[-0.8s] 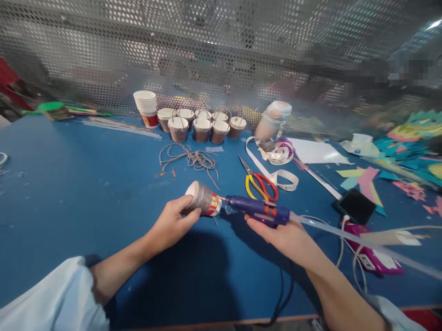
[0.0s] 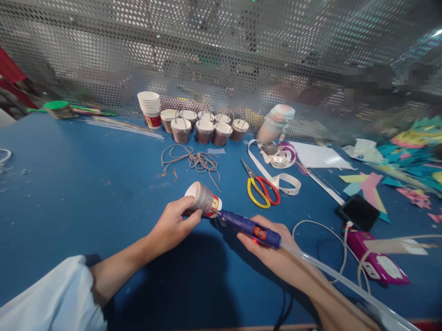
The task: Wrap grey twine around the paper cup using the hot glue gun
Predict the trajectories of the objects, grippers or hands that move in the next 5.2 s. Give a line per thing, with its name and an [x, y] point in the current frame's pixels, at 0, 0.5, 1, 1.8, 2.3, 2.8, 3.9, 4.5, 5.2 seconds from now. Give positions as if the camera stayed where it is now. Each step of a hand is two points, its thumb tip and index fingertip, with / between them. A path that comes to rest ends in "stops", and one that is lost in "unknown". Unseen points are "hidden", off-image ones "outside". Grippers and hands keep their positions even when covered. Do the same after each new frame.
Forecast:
twine-wrapped red paper cup: [204, 200] [205, 202] [205, 204] [206, 209] [206, 208] [206, 209] [206, 213] [205, 215] [205, 202]
blue hot glue gun: [250, 229] [252, 233] [255, 234] [258, 237] [259, 234] [261, 231] [262, 226] [261, 223] [246, 190]
left hand: [201, 212]/[202, 215] [201, 212]/[201, 216] [199, 213]/[200, 218] [192, 219]/[197, 220] [191, 219]/[197, 222] [190, 220]/[196, 224] [192, 222]/[198, 226] [190, 223]/[196, 227] [196, 210]/[202, 207]
right hand: [240, 232]/[249, 239] [240, 236]/[248, 240] [242, 237]/[250, 241] [243, 238]/[256, 246] [244, 238]/[258, 247] [246, 234]/[262, 244] [249, 232]/[262, 241] [250, 229]/[256, 236] [244, 194]/[247, 192]

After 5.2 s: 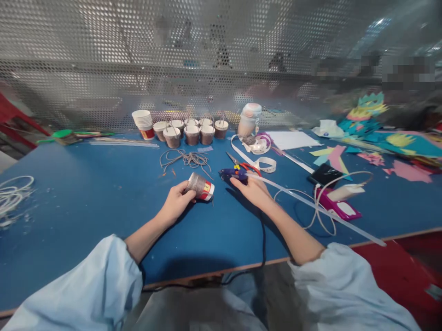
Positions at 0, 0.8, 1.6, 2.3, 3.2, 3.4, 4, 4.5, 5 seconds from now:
twine-wrapped red paper cup: [201, 187] [192, 182] [182, 184] [184, 187] [186, 189] [186, 189] [188, 185] stops
left hand: [195, 194]/[200, 192] [189, 186]/[193, 185] [181, 188]/[183, 190] unknown
right hand: [232, 178]/[236, 177] [208, 166]/[206, 170] [194, 188]/[191, 186] [196, 187]/[194, 192] [195, 187]/[195, 191] [196, 187]/[195, 190] [190, 195]/[191, 178] [194, 187]/[193, 184] [195, 185]/[195, 190]

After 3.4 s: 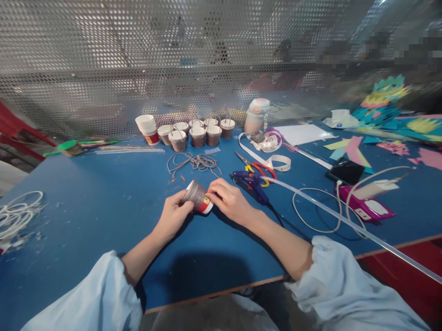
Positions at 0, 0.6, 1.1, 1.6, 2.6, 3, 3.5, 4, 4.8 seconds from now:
left hand: [191, 205]/[195, 207] [193, 202]/[198, 197] [199, 197]/[199, 196] [199, 201]/[199, 201] [192, 205]/[199, 201] [195, 200]/[199, 195] [200, 200]/[201, 195] [200, 204]/[204, 199] [202, 205]/[203, 203]
right hand: [209, 194]/[208, 197] [203, 202]/[203, 184] [208, 195]/[205, 191] [209, 192]/[208, 196] [212, 188]/[211, 191] [204, 204]/[202, 182] [208, 197]/[205, 191] [210, 195]/[209, 199] [210, 194]/[210, 200]

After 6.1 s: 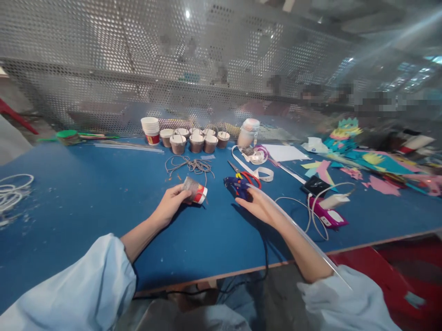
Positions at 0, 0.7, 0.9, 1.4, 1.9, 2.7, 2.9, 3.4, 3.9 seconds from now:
blue hot glue gun: [239, 188] [227, 188] [227, 197] [225, 198] [226, 198] [228, 196] [226, 201] [228, 198] [220, 207]
left hand: [193, 191]/[197, 191] [188, 191]/[191, 195] [188, 193]/[191, 198] [189, 195]/[191, 200] [187, 198]/[190, 202] stops
right hand: [238, 199]/[238, 190] [223, 195]/[226, 203] [223, 204]/[228, 209] [221, 205]/[227, 209] [222, 205]/[230, 212] [223, 203]/[233, 210] [222, 207]/[233, 214] [223, 205]/[234, 212] [218, 213]/[224, 217]

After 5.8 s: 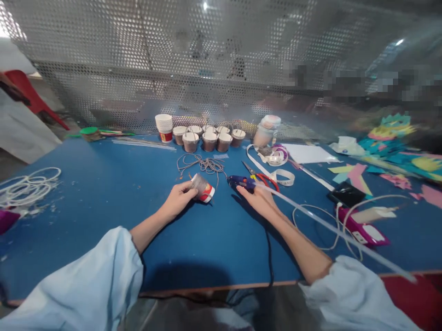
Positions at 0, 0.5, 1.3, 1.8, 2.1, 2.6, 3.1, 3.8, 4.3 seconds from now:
left hand: [197, 192]/[202, 193] [199, 190]/[200, 194] [198, 190]/[198, 195] [200, 193]/[200, 197] [200, 194]/[201, 198] [199, 195]/[201, 198] [198, 196]/[199, 200] [194, 197]/[195, 201] [193, 197]/[195, 200]
right hand: [239, 187]/[240, 186] [252, 214]/[254, 216] [209, 194]/[207, 189] [210, 192]/[209, 196] stops

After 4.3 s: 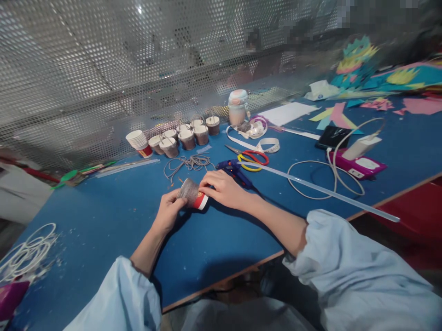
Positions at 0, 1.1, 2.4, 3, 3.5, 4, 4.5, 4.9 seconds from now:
twine-wrapped red paper cup: [193, 195] [190, 187] [192, 190] [192, 188] stops
left hand: [186, 199]/[189, 202] [191, 192]/[192, 190] [191, 199]/[195, 196] [190, 197]/[193, 192] [194, 195]/[194, 190] [195, 196]/[195, 192] [193, 194]/[194, 189] [194, 193]/[193, 187]
right hand: [199, 189]/[203, 191] [198, 193]/[196, 184] [200, 190]/[203, 191] [200, 187]/[200, 183] [200, 193]/[195, 185] [200, 192]/[201, 193] stops

